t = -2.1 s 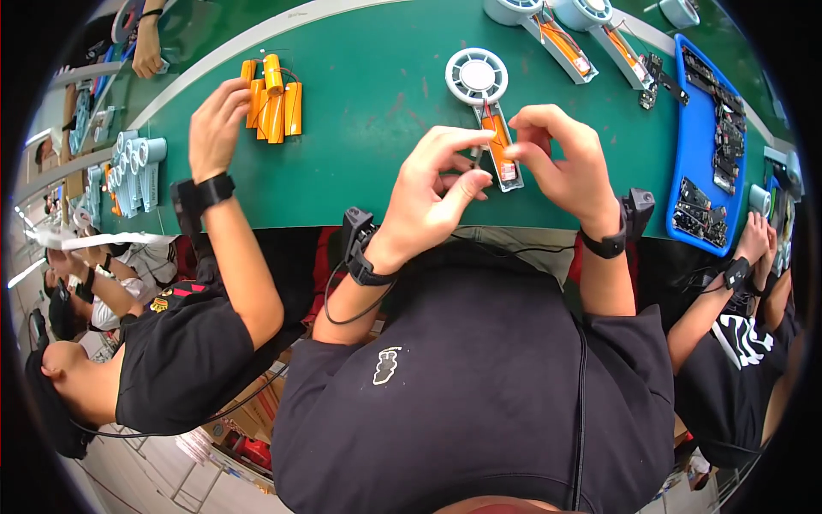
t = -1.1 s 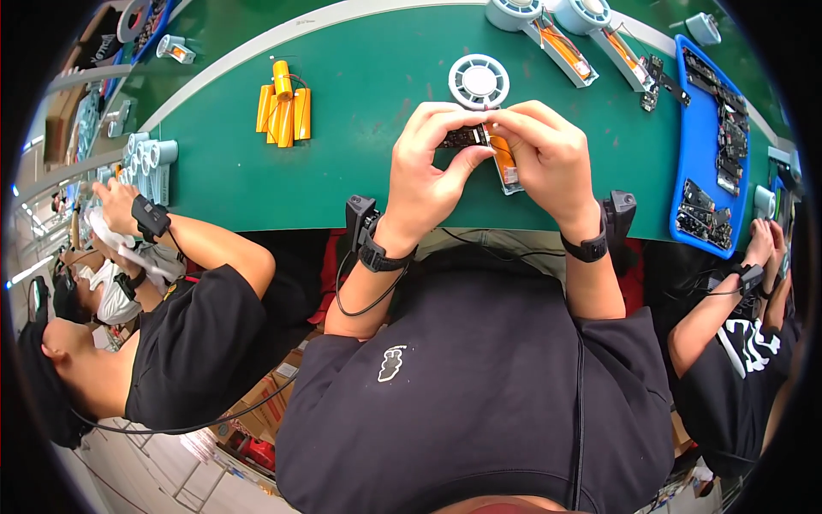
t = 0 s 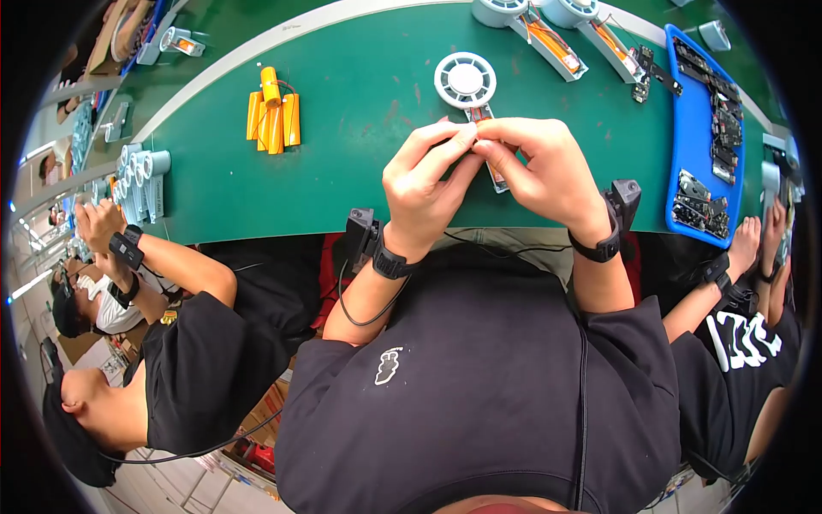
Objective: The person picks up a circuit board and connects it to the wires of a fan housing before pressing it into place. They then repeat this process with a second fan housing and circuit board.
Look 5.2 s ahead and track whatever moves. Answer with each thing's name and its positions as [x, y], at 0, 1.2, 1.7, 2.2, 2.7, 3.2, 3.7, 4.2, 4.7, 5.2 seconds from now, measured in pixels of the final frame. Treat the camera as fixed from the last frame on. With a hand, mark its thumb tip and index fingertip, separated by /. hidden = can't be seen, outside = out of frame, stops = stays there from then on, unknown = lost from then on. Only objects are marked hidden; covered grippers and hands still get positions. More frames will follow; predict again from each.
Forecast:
light blue fan housing with battery: [477, 111] [477, 111] [477, 111] [477, 111] [477, 111] [477, 111] [491, 176] [501, 148] [495, 152] [491, 135]
black circuit board: hidden [462, 146] [462, 150] [467, 146] [466, 154] [479, 161] [510, 154] [539, 149] [539, 158] [530, 144]
left hand: [479, 152]/[473, 126] [463, 163]/[467, 127] [461, 162]/[465, 124] [460, 159]/[457, 127] [470, 159]/[468, 135] [464, 166]/[465, 146] [488, 144]/[507, 127] [489, 132]/[495, 124] [455, 143]/[464, 130] [466, 137]/[476, 132]
right hand: [478, 148]/[472, 133] [491, 145]/[485, 134] [486, 146]/[482, 135] [477, 147]/[478, 133] [482, 150]/[488, 147] [480, 147]/[500, 142] [511, 177]/[516, 168] [519, 153]/[516, 128] [504, 157]/[505, 129] [512, 152]/[517, 123]

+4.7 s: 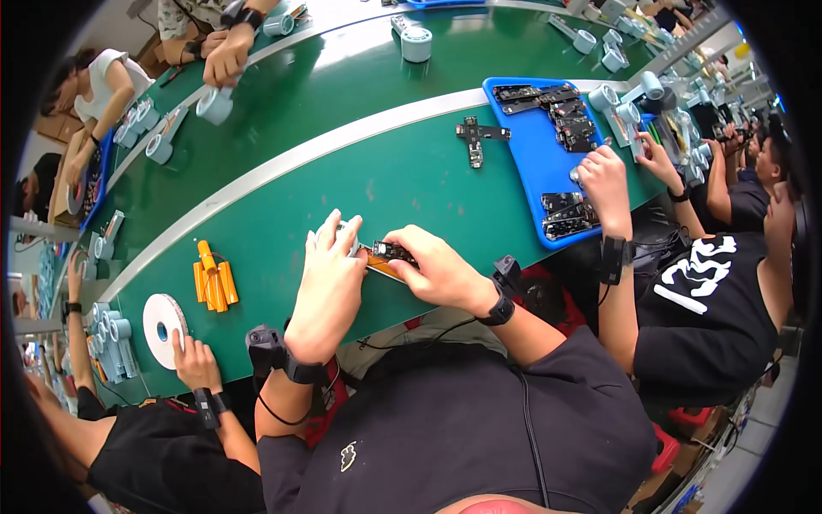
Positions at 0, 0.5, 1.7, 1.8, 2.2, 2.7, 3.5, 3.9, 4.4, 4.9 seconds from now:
light blue fan housing with battery: [371, 261] [358, 250] [301, 79] stops
black circuit board: [394, 252] [388, 245] [317, 61] stops
light blue fan housing with battery: hidden hidden hidden [214, 96] [343, 181] [362, 230] stops
black circuit board: hidden hidden hidden hidden hidden [527, 104] [470, 201] [363, 217] [312, 247] [347, 248]
left hand: [353, 265]/[357, 253] [358, 257]/[364, 252] [256, 64]/[241, 62] [217, 104]/[205, 95] [316, 163]/[330, 160] [291, 229]/[307, 203] [296, 210]/[306, 202] [353, 232]/[354, 209] [321, 245]/[314, 228] [362, 240]/[352, 232]
right hand: [394, 261]/[387, 239] [397, 255]/[392, 231] [451, 245]/[449, 213] [447, 244]/[445, 213] [542, 91]/[532, 77] [538, 98]/[541, 91] [471, 206]/[471, 186] [386, 228]/[381, 213] [399, 228]/[380, 213] [366, 250]/[357, 243]

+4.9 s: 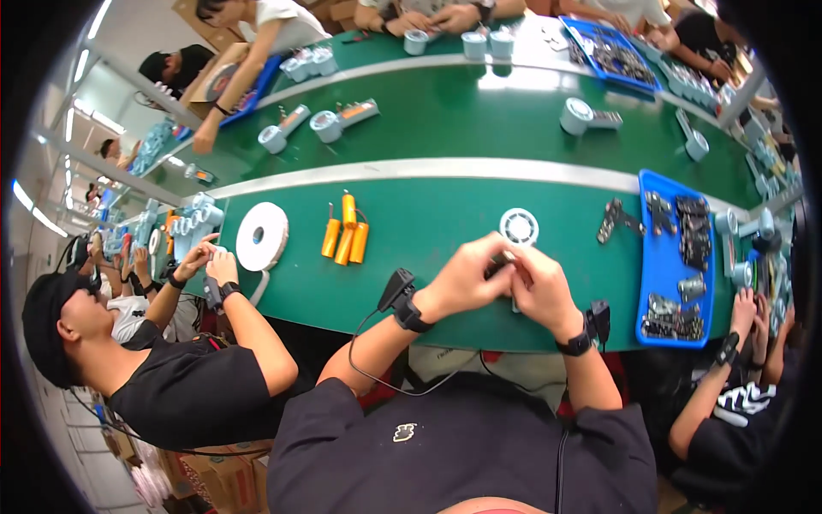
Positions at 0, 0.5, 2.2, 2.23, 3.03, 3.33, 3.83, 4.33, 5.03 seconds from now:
black circuit board: [497, 263] hidden [481, 256] [483, 256] [495, 256] [498, 257] [503, 263] [505, 261] [493, 233]
left hand: [513, 263]/[507, 252] [514, 248]/[522, 242] [493, 267]/[501, 241] [493, 266]/[501, 239] [497, 267]/[506, 244] [501, 267]/[510, 245] stops
right hand: [508, 272]/[505, 263] [524, 255]/[522, 249] [535, 260]/[541, 250] [536, 257]/[541, 247] [519, 255]/[513, 246] [519, 259]/[514, 249] [520, 264]/[515, 256] [528, 255]/[529, 249] [519, 262]/[513, 257]

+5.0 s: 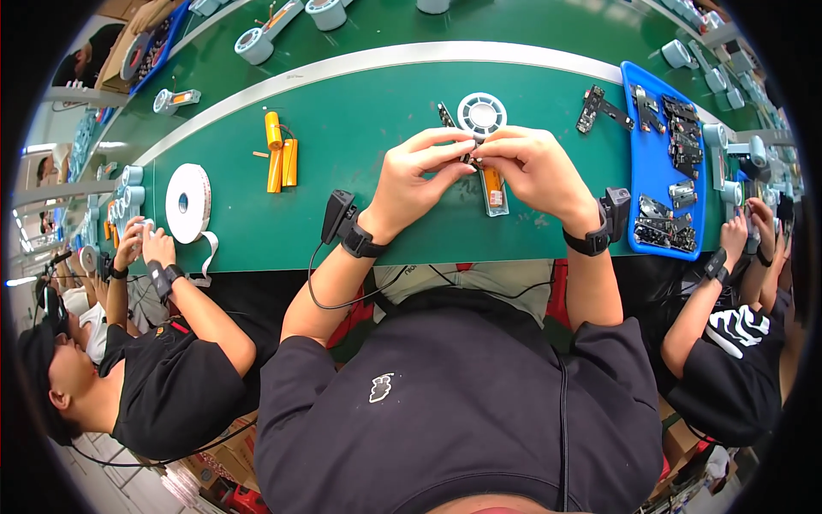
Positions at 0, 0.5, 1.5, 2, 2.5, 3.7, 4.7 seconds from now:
light blue fan housing with battery: [487, 150] [487, 150] [487, 150] [487, 150] [487, 150] [487, 150] [514, 161]
black circuit board: [450, 125] [449, 116] [438, 117] [434, 115] [458, 128] [458, 128] [499, 194]
light blue fan housing with battery: [265, 36] [265, 36] [265, 36] [265, 36] outside [341, 93] [341, 93]
light blue fan housing with battery: [327, 12] [327, 12] [327, 12] [327, 12] [327, 12] [457, 23] [378, 100]
left hand: [465, 171]/[477, 144] [466, 168]/[474, 150] [452, 155]/[466, 138] [458, 162]/[469, 147] [390, 38]/[381, 2] [448, 57]/[430, 20] [498, 186]/[499, 151]
right hand: [487, 157]/[478, 152] [485, 159]/[478, 156] [483, 164]/[465, 150] [480, 170]/[464, 151] [508, 188]/[505, 171] [507, 197]/[513, 180] [509, 200]/[521, 174]

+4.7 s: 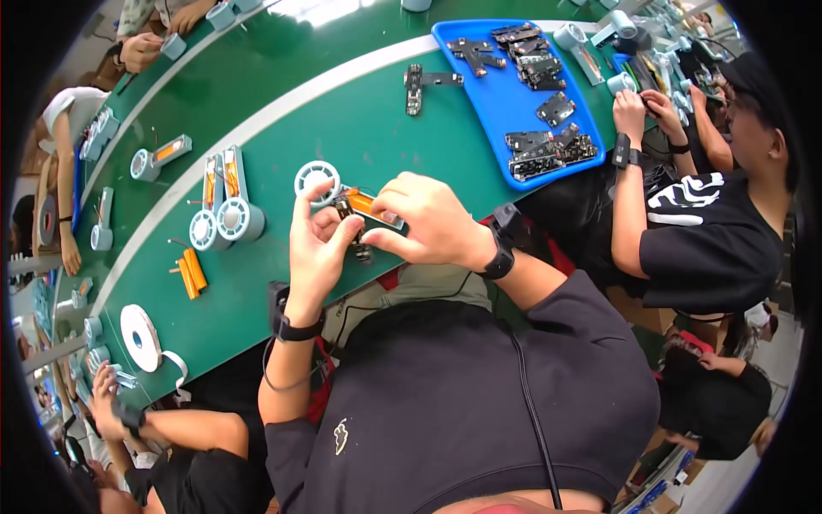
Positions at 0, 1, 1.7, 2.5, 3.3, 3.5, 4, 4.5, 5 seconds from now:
light blue fan housing with battery: [349, 198] [363, 197] [350, 191] [331, 198] [209, 87] [197, 106] stops
black circuit board: [353, 231] [375, 173] [377, 182] [352, 197] [224, 73] [203, 97] [209, 82] stops
light blue fan housing with battery: [236, 197] [236, 197] [236, 197] [236, 197] [236, 197] [236, 197] [248, 212] [262, 201] [326, 228]
black circuit board: [414, 90] [414, 90] [414, 90] [414, 90] [414, 90] [414, 90] [414, 90] [407, 72] [358, 140]
black circuit board: [441, 78] [441, 78] [441, 78] [441, 78] [441, 78] [441, 78] [437, 89] [434, 99] [430, 97]
left hand: [359, 220]/[348, 189] [355, 195]/[354, 191] [345, 211]/[345, 196] [344, 217]/[346, 203] [206, 103]/[209, 100] [201, 126]/[193, 122] [263, 183]/[231, 162] [281, 237]/[264, 195] [308, 232]/[324, 196]
right hand: [371, 228]/[372, 200] [380, 196]/[370, 172] [393, 197]/[379, 175] [377, 215]/[363, 191] [419, 146]/[412, 126] [461, 79]/[456, 66] [417, 74]/[405, 58] [413, 76]/[405, 71] [365, 155]/[354, 137]

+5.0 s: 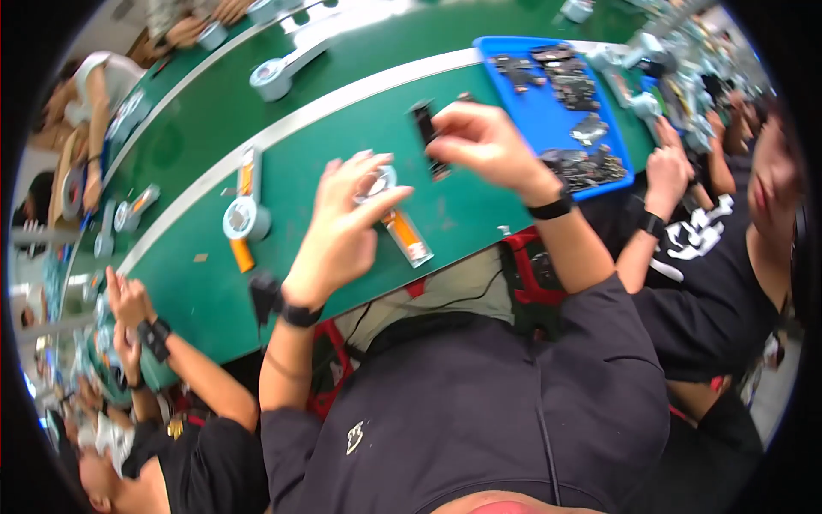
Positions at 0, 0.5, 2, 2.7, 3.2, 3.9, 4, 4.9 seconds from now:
light blue fan housing with battery: [392, 216] [397, 198] stops
black circuit board: [429, 139] [439, 224] [372, 231] [341, 203] [330, 237] hidden hidden [373, 234]
left hand: [368, 218]/[392, 185] [387, 230]/[381, 205] [399, 233]/[384, 203] [358, 192]/[360, 187] [317, 234]/[311, 229] [383, 232]/[384, 201] [384, 234]/[384, 203] [391, 229]/[380, 201]
right hand: [435, 153]/[424, 135] [446, 146]/[437, 115] [413, 222]/[404, 213] [383, 231]/[390, 224] [372, 241]/[377, 231] [396, 213]/[390, 208] [392, 213]/[389, 208] [397, 218]/[392, 215]

